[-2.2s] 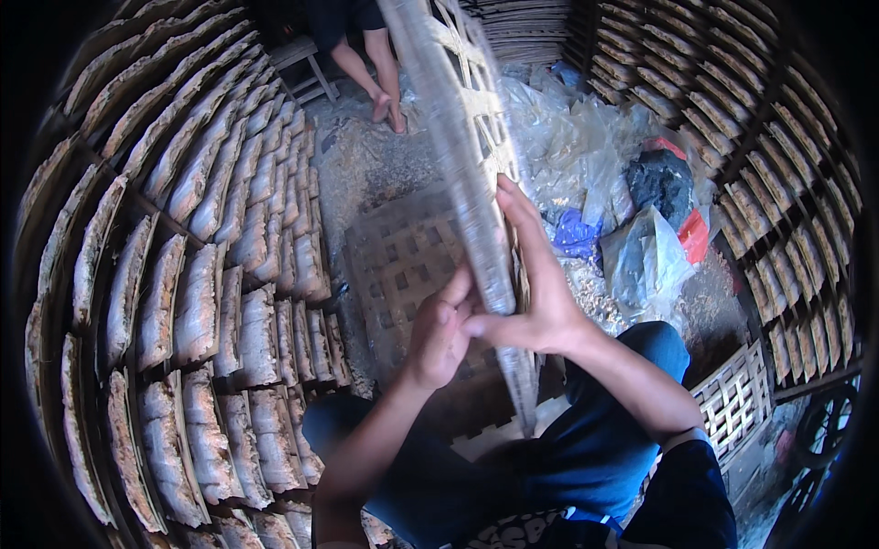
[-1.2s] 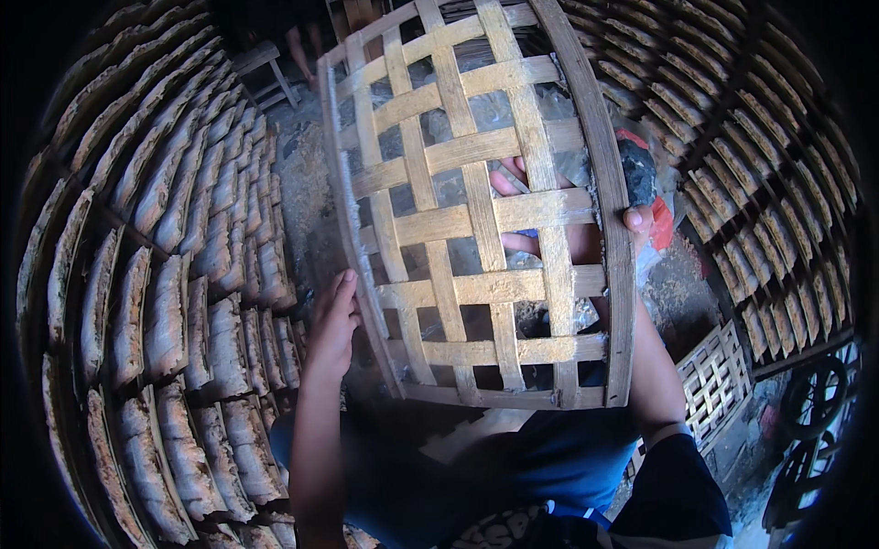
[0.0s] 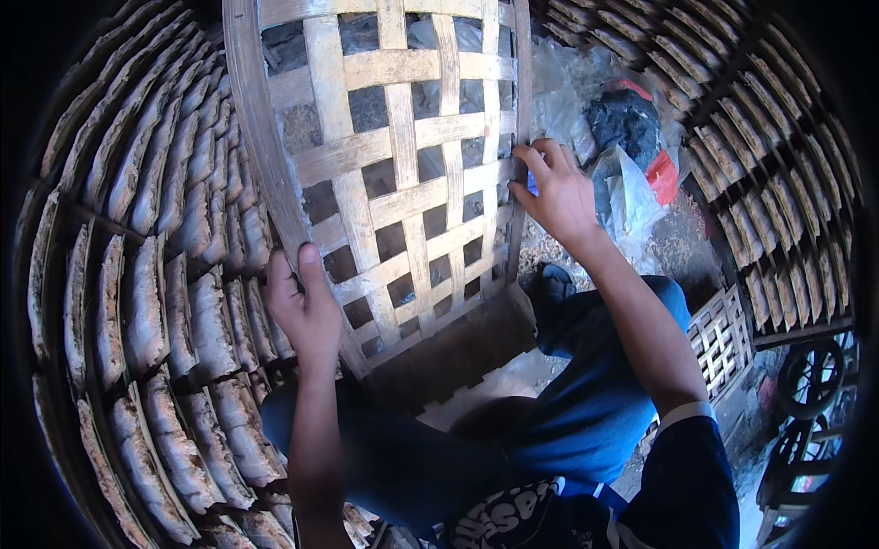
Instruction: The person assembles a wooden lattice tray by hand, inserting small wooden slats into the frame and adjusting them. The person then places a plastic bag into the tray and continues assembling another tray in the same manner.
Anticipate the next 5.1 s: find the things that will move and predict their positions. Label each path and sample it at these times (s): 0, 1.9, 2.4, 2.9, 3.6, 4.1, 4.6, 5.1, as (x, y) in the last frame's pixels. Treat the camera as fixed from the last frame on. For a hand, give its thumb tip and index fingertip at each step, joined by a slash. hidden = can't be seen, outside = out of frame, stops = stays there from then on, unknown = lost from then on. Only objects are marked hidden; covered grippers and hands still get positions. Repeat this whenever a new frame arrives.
woven bamboo lattice tray: (398, 158) (385, 191) (395, 188) (398, 179) (406, 145) (406, 148) (408, 141) (410, 140)
left hand: (303, 247)/(311, 253) (300, 250)/(306, 254) (308, 245)/(312, 250) (305, 240)/(315, 257) (325, 239)/(331, 257) (333, 246)/(331, 256) (331, 245)/(330, 254) (332, 245)/(332, 249)
right hand: (519, 183)/(521, 156) (508, 201)/(511, 198) (575, 157)/(579, 140) (456, 197)/(458, 175) (349, 193)/(331, 151) (345, 200)/(340, 173) (350, 228)/(350, 212) (348, 230)/(346, 194)

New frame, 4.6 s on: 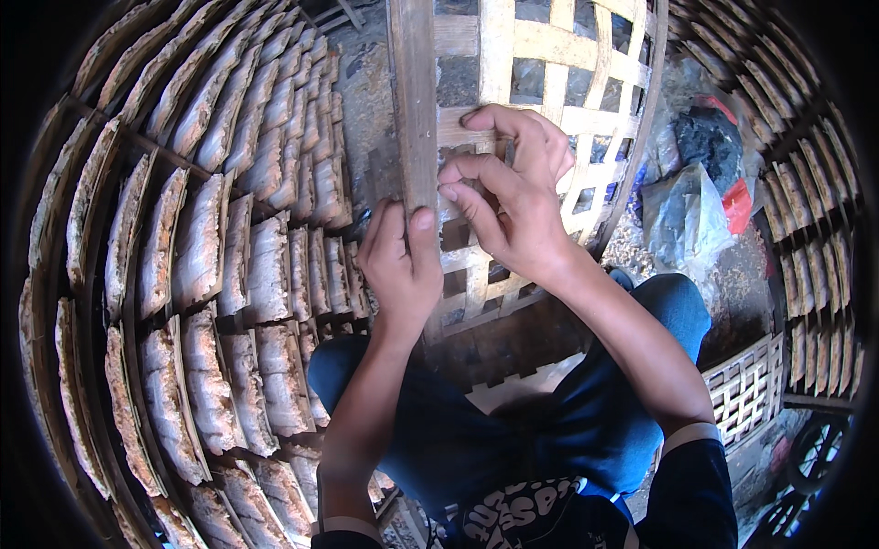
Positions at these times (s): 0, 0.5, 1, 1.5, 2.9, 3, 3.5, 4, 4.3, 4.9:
woven bamboo lattice tray: (522, 117) (525, 116) (525, 116) (491, 131) (420, 124) (418, 123) (453, 115) (432, 39) (385, 111) (421, 87)
left hand: (424, 207)/(420, 216) (426, 207)/(423, 211) (425, 207)/(420, 217) (387, 198)/(391, 219) (269, 211)/(312, 198) (270, 211)/(312, 198) (314, 202)/(351, 193) (506, 242)/(449, 140) (459, 214)/(443, 174) (410, 229)/(403, 181)
right hand: (450, 193)/(454, 177) (448, 195)/(452, 158) (458, 188)/(465, 175) (598, 117)/(592, 111) (608, 165)/(617, 141) (607, 166)/(617, 143) (626, 147)/(624, 147) (556, 215)/(571, 198) (499, 249)/(505, 238) (478, 291)/(467, 265)

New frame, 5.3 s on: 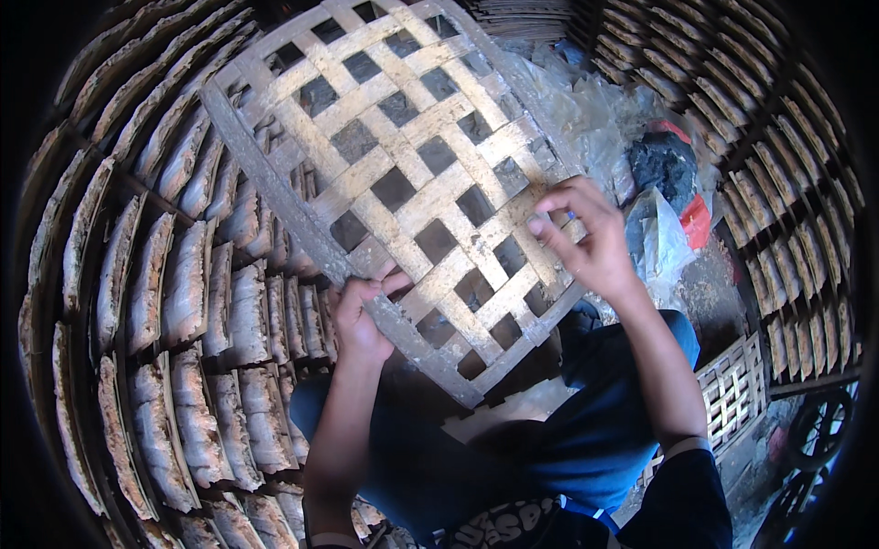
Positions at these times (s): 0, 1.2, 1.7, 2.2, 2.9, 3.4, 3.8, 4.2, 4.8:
woven bamboo lattice tray: (412, 185) (428, 200) (454, 176) (467, 159) (498, 156) (517, 172) (515, 173) (516, 181) (515, 182)
left hand: (369, 287)/(380, 242) (347, 286)/(366, 245) (365, 314)/(387, 263) (379, 294)/(386, 260) (422, 321)/(430, 299) (435, 329)/(443, 303) (432, 330)/(435, 305) stops
right hand: (536, 224)/(545, 209) (676, 162)/(685, 149) (618, 161)/(614, 152) (614, 164)/(611, 152) (644, 129)/(660, 109) (660, 133)/(671, 123) (662, 136)/(669, 128) (664, 139)/(671, 130) (665, 138)/(682, 145)

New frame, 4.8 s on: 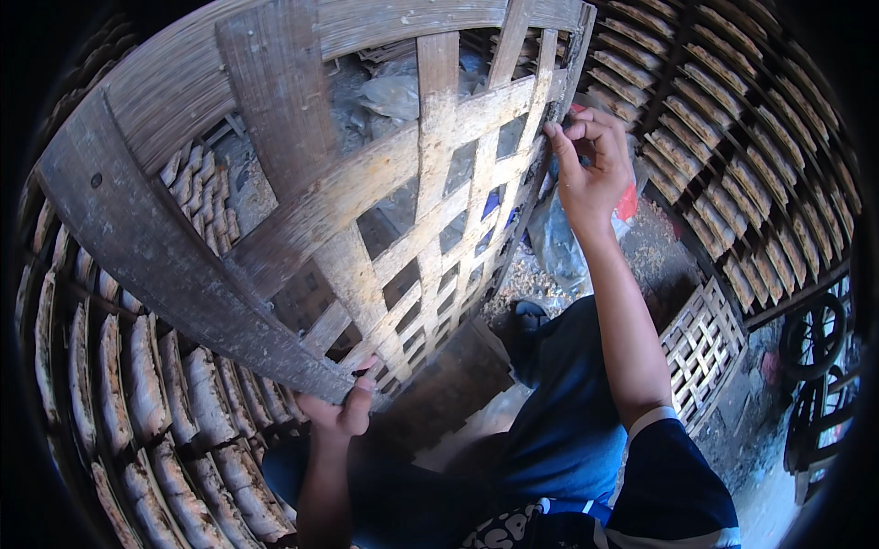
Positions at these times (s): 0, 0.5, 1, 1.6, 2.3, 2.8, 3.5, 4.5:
woven bamboo lattice tray: (398, 220) (401, 220) (400, 218) (371, 213) (370, 207) (375, 213) (385, 213) (395, 217)
right hand: (549, 127)/(570, 129) (551, 127)/(559, 112) (556, 127)/(565, 121) (601, 131)/(611, 137) (648, 137)/(627, 132) (650, 139)/(635, 150) (550, 140)/(560, 119) (550, 134)/(566, 115)

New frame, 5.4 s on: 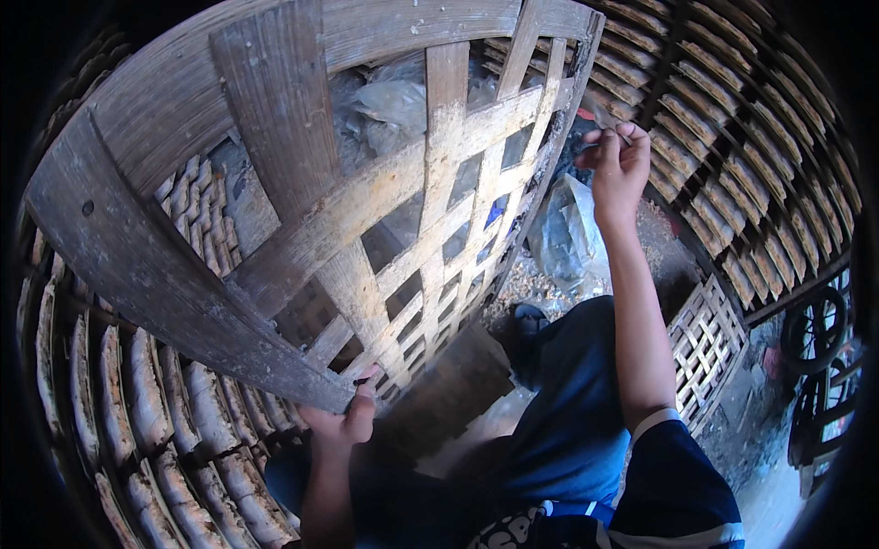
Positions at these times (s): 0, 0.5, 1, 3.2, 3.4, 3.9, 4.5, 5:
woven bamboo lattice tray: (398, 226) (357, 234) (367, 330) (386, 330) stops
translucent plastic bag: (567, 233) (567, 233) (567, 233) (581, 212) (625, 173) (629, 162) (587, 189) (604, 173)
left hand: (357, 388)/(356, 362) (305, 351)/(316, 331) (304, 354)/(302, 349) (239, 337)/(224, 320) (364, 214)/(332, 173) (566, 149)/(554, 120) (550, 170)/(567, 154) (539, 165)/(537, 147)
right hand: (593, 132)/(605, 125) (495, 205)/(489, 195) (430, 273)/(438, 267) (612, 191)/(615, 187) (647, 124)/(649, 121) (679, 180)/(678, 169) (596, 196)/(601, 187) (666, 240)/(674, 206)

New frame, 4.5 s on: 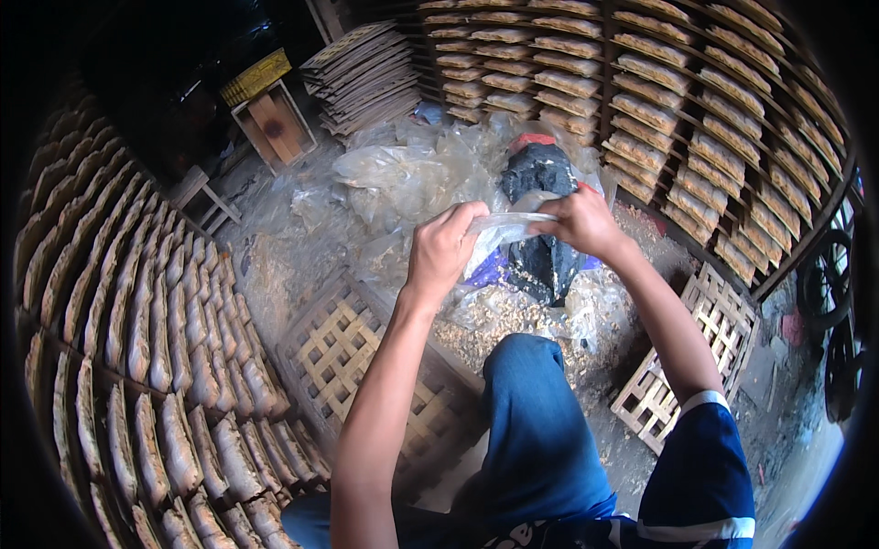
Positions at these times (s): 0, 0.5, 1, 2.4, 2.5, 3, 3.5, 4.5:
translucent plastic bag: (505, 233) (513, 216) (501, 216) (585, 142) (581, 165) (558, 189) (549, 191) (513, 201)
left hand: (474, 223)/(481, 207) (463, 221)/(456, 207) (444, 225)/(442, 208) (468, 271)/(430, 227) (518, 267)/(469, 196) (436, 268)/(427, 250) (521, 137)/(521, 121) (469, 104)/(457, 93)
right hand: (534, 231)/(541, 220) (627, 249)/(630, 213) (557, 206)/(555, 196) (692, 100)/(689, 89) (663, 124)/(664, 116) (672, 89)/(678, 83) (590, 158)/(589, 136) (603, 290)/(603, 290)

